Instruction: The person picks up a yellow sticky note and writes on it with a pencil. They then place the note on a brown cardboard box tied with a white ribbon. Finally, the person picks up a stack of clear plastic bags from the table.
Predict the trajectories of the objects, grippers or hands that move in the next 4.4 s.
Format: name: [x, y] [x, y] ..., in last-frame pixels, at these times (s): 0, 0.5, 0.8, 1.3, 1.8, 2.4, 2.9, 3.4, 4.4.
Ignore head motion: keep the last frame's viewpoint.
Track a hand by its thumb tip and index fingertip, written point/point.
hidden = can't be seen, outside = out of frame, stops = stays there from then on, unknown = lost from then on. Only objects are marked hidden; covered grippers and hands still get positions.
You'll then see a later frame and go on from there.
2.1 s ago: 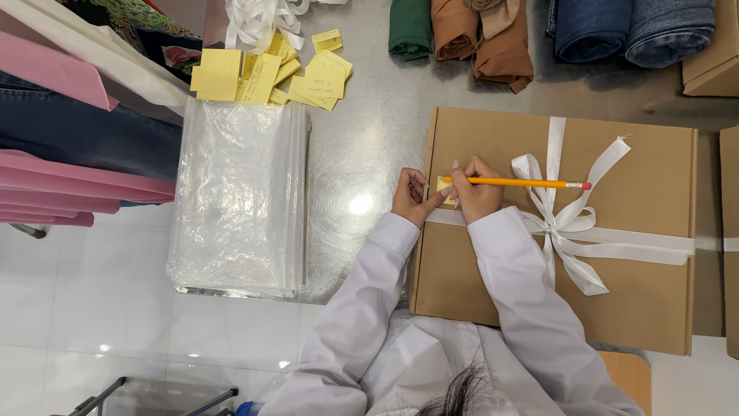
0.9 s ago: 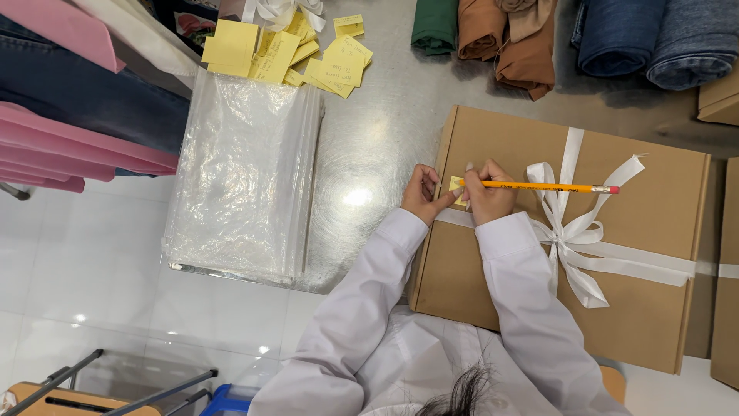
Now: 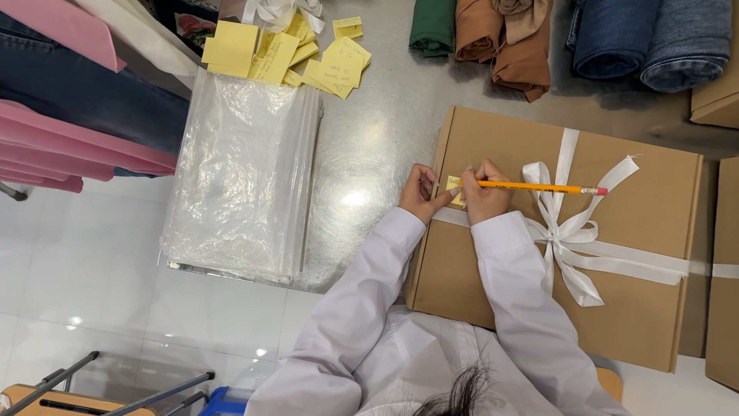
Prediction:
orange pencil with pink eraser: [537, 187] [538, 185] [538, 184] [551, 175] [541, 187] [561, 181] [542, 189] [540, 190] [551, 186]
right hand: [468, 171]/[473, 186] [468, 169]/[474, 186] [468, 171]/[473, 186] [471, 169]/[477, 184] [471, 170]/[475, 186] [483, 168]/[486, 182] [473, 166]/[478, 185] stops

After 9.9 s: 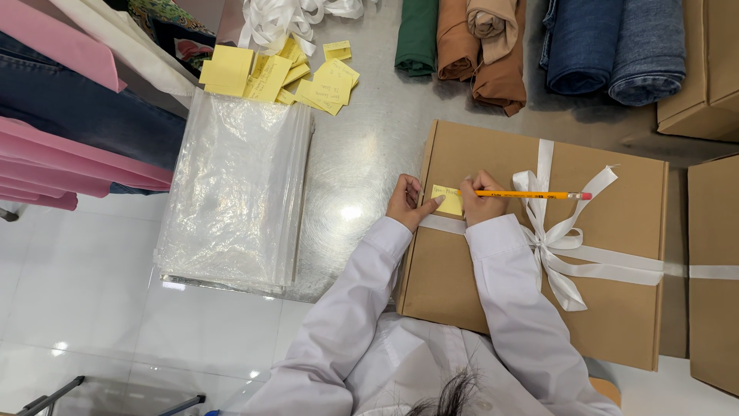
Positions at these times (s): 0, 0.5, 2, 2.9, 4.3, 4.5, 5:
orange pencil with pink eraser: [529, 194] [541, 198] [505, 198] [511, 193] [525, 191] stops
right hand: [469, 181]/[473, 196] [479, 181]/[485, 199] [445, 185]/[452, 202] [452, 187]/[457, 201] [461, 181]/[466, 197] [457, 182]/[464, 199] [454, 180]/[462, 198]

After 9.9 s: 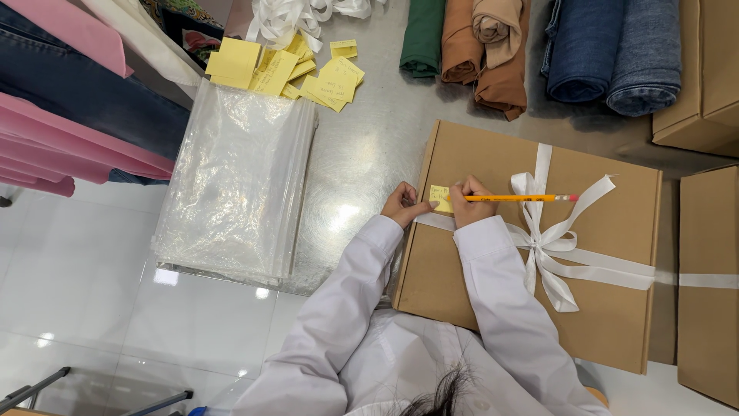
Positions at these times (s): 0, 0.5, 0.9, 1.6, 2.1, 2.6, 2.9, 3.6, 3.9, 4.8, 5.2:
orange pencil with pink eraser: [517, 198] [524, 199] [523, 198] [538, 193] [530, 202] [532, 199] [530, 202] [534, 201] [535, 201] [515, 219] [459, 169]
left hand: [435, 204]/[415, 199] [435, 205]/[415, 200] [435, 205]/[415, 199] [433, 208]/[414, 202] [436, 206]/[416, 201] [434, 206]/[414, 201] [435, 206]/[415, 201] [436, 206]/[415, 201] [435, 206]/[415, 201] [438, 199]/[421, 182] [436, 184]/[435, 190]
right hand: [456, 186]/[464, 201] [462, 185]/[468, 200] [461, 185]/[467, 200] [469, 186]/[476, 198] [468, 183]/[475, 201] [470, 185]/[476, 201] [471, 185]/[476, 202] [474, 188]/[480, 203] [477, 187]/[482, 202] [495, 152]/[479, 154] [452, 153]/[477, 124]

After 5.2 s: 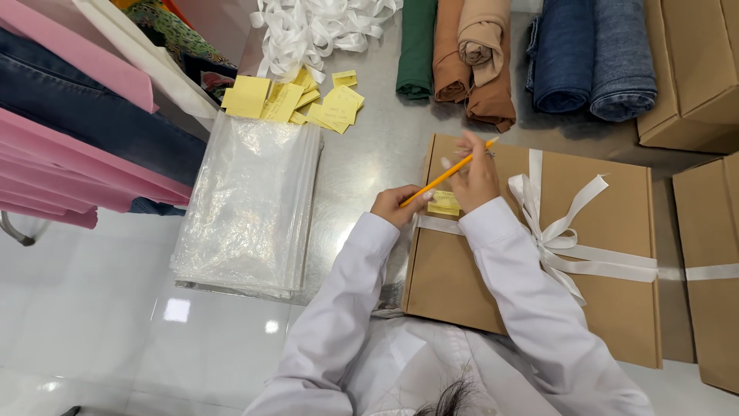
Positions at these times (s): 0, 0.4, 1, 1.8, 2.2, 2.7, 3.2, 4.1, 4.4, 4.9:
orange pencil with pink eraser: [448, 173] [369, 158] [337, 118] [346, 121] stops
small yellow sticky note: [443, 203] [445, 210] [444, 180] [597, 210] [632, 233] [625, 240] [645, 236] [610, 265] stops
left hand: [432, 193]/[432, 200] [369, 180]/[376, 183] [342, 136]/[336, 139] [484, 163]/[479, 158] [582, 235]/[581, 229] [573, 258]/[564, 242] [566, 254]/[560, 244] [569, 250]/[563, 243] [596, 271]/[574, 260] [589, 285]/[583, 277]
right hand: [444, 164]/[463, 136] [444, 224]/[452, 201] [454, 177]/[458, 170] [610, 210]/[621, 203] [653, 235]/[658, 235] [647, 240]/[652, 241] [664, 235]/[675, 231] [612, 254]/[609, 246] stops

